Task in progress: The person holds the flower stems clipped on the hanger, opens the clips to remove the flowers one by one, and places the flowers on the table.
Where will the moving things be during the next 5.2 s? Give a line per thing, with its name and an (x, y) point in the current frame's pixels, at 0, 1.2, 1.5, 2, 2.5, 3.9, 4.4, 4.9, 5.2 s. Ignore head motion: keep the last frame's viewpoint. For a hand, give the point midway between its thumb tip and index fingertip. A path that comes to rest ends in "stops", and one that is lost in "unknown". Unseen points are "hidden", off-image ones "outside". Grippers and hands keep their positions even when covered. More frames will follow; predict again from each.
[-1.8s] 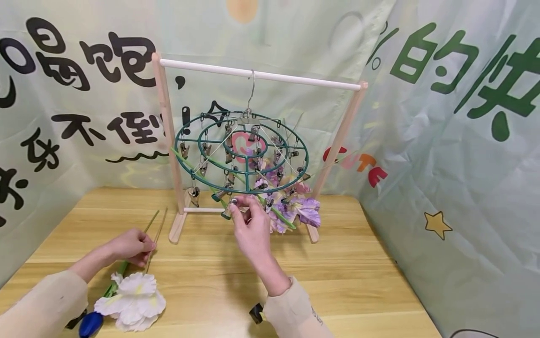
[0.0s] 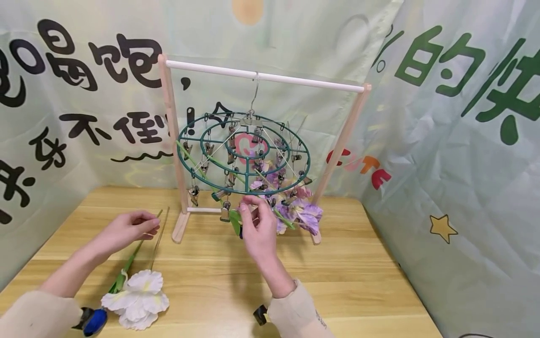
blue tulip: (235, 219) (235, 219) (235, 219) (235, 219) (229, 221) (227, 222) (227, 224) (226, 226) (224, 228)
left hand: (163, 222) (204, 199) (206, 190) (208, 182) stops
right hand: (246, 203) (243, 198) (241, 194) (238, 186) (236, 187) (233, 191) (233, 190) (235, 189) (237, 189)

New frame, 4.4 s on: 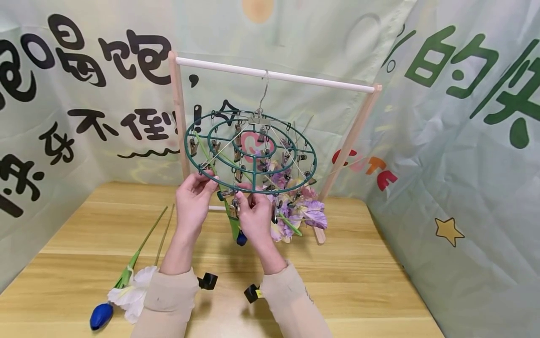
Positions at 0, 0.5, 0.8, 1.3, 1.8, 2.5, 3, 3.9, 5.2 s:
blue tulip: (234, 223) (232, 225) (230, 227) (229, 233) (230, 239) (230, 248) (222, 253) (202, 262) (185, 268)
left hand: (219, 177) (218, 179) (218, 180) (220, 184) (221, 187) (221, 196) (214, 201) (212, 205) (201, 222)
right hand: (240, 189) (241, 188) (244, 188) (248, 188) (249, 188) (252, 189) (255, 189) stops

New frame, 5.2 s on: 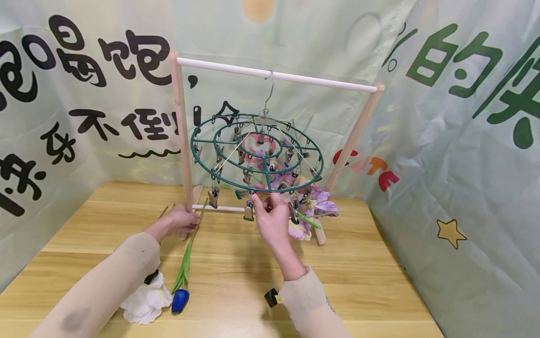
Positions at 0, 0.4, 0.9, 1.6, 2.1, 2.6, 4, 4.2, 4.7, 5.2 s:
white tulip: (308, 220) (308, 220) (308, 220) (308, 220) (308, 220) (308, 220) (307, 202) (305, 203) (301, 202) (300, 203)
left hand: (201, 222) (198, 222) (206, 204) (197, 182) (197, 192) (246, 206) (257, 184) (256, 184) (259, 178) (257, 177)
right hand: (257, 191) (255, 191) (254, 194) (253, 200) (265, 205) (282, 205) (289, 186) (288, 185) (284, 190) (283, 191)

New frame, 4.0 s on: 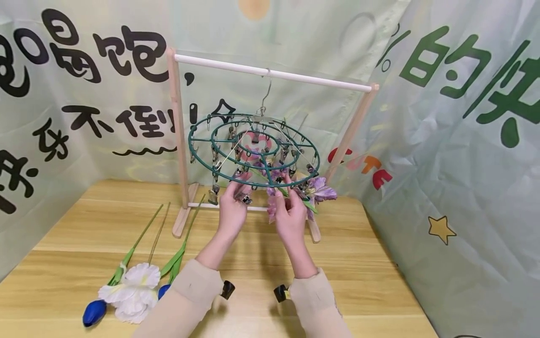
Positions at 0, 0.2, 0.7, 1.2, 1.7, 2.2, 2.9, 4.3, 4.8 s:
white tulip: (304, 197) (303, 198) (299, 196) (298, 196) (295, 193) (290, 194) (276, 196) (243, 219) (230, 242)
left hand: (253, 182) (252, 182) (255, 175) (254, 174) (253, 174) (253, 179) (244, 180) (209, 188) (209, 189)

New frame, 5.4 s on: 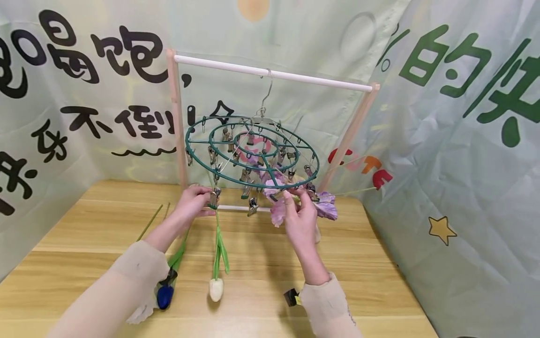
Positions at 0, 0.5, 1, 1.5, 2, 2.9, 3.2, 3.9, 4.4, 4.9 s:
white tulip: (219, 251) (213, 251) (206, 255) stops
pink-purple iris flower: (276, 199) (276, 199) (276, 199) (276, 199) (276, 199) (276, 199) (276, 199) (266, 214) (264, 210) (269, 210)
left hand: (216, 193) (219, 202) (218, 210) (217, 215) (216, 216) (211, 215) (209, 209) (215, 190) (205, 190) (172, 189)
right hand: (289, 192) (288, 191) (287, 192) (287, 192) (287, 193) (287, 193) (286, 194) (276, 204) (279, 217) (299, 220)

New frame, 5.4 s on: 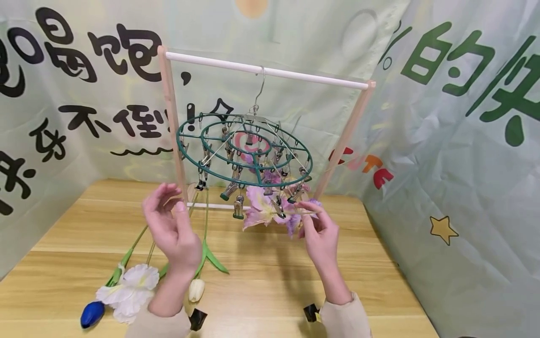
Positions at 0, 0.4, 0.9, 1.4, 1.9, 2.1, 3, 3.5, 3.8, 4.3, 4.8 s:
pink-purple iris flower: (265, 208) (266, 210) (269, 210) (274, 220) (273, 229) (273, 233) (271, 242) stops
left hand: (179, 196) (224, 206) (260, 216) (267, 215) (265, 214) (264, 213) (261, 207) stops
right hand: (306, 209) (302, 209) (289, 206) (282, 204) (282, 208) stops

